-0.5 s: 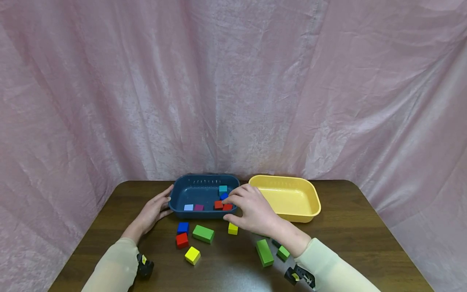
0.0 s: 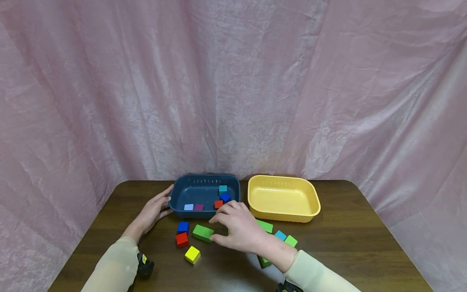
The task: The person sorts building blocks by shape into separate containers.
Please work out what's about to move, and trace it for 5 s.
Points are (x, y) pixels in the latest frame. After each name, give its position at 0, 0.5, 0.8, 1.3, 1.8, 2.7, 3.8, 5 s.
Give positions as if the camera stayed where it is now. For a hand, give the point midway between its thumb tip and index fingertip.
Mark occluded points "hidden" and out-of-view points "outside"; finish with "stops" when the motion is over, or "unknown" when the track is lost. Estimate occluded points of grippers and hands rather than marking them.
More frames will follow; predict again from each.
yellow cube: (192, 255) (192, 255) (192, 255) (192, 255) (193, 255) (192, 255) (198, 233) (219, 199)
right hand: (208, 230) (199, 240) (196, 246) (192, 257) (192, 258) (193, 256) (201, 233) (220, 199)

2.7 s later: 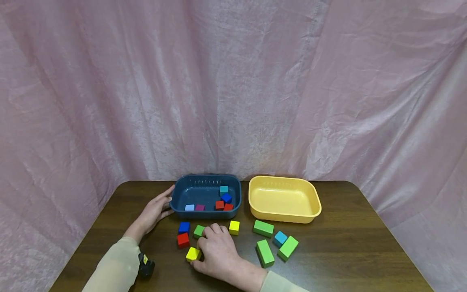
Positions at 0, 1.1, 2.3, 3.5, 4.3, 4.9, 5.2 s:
yellow cube: (193, 255) (200, 233) (220, 199) (217, 188) (212, 194) (209, 198) (210, 203)
right hand: (194, 257) (202, 233) (221, 199) (218, 189) (213, 193) (209, 193) (211, 190)

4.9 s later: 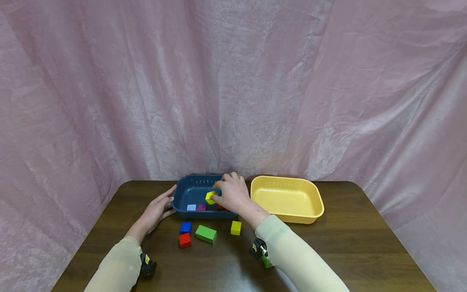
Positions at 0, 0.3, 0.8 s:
right hand: (211, 193) (213, 190) (219, 188)

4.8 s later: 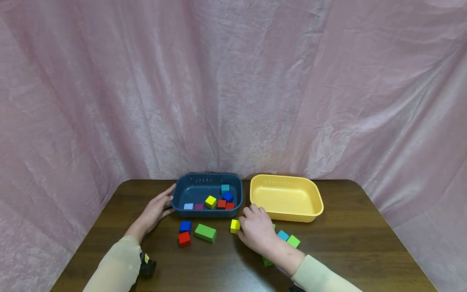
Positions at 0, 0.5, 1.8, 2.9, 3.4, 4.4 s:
yellow cube: (235, 227) (232, 233) (238, 213) (239, 196) (237, 189) (229, 181)
right hand: (237, 226) (235, 230) (240, 212) (241, 196) (239, 188) (230, 180)

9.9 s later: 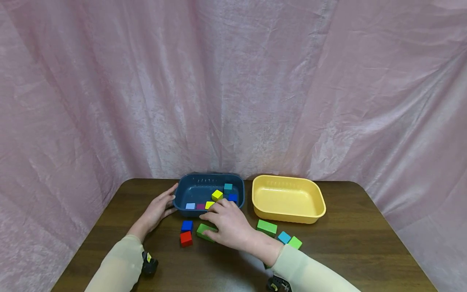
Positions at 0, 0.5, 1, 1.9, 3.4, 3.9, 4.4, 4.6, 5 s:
red cube: (186, 238) (186, 238) (186, 238) (187, 246) (189, 248) (193, 237) (199, 224) (203, 216) (208, 203)
right hand: (200, 225) (194, 237) (190, 239) (189, 245) (190, 246) (194, 236) (200, 224) (204, 215) (209, 202)

